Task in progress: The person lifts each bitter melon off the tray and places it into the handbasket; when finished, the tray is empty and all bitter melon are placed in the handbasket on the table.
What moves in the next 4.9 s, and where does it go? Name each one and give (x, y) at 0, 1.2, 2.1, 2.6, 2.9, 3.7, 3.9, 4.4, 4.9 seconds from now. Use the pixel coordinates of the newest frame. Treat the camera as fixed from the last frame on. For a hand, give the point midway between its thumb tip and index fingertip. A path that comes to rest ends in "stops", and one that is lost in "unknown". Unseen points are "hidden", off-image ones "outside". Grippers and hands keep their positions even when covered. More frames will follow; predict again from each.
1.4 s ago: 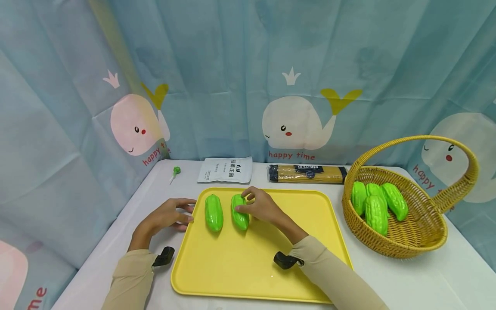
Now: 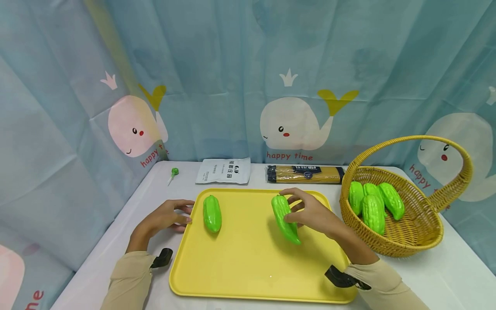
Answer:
green bitter melon: (285, 219) (373, 202) (395, 210) (393, 217) (391, 221) stops
right hand: (277, 206) (370, 183) (393, 195) (392, 203) (393, 199) (381, 181) (365, 183) (316, 197) (279, 211)

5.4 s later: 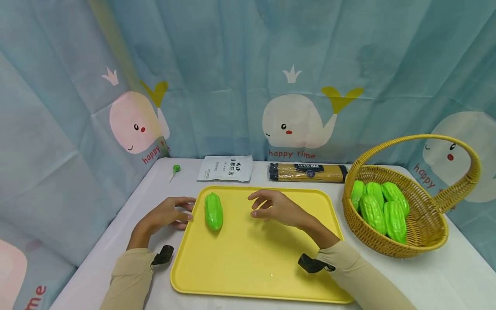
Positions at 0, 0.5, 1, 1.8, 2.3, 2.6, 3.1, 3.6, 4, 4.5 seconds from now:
green bitter melon: (213, 211) (213, 211) (213, 211) (217, 211) (231, 210) (247, 213) (281, 215) (315, 210) (344, 206) (384, 201)
right hand: (245, 208) (221, 205) (205, 203) (208, 199) (222, 197) (238, 200) (271, 202) (306, 195) (338, 188) (380, 182)

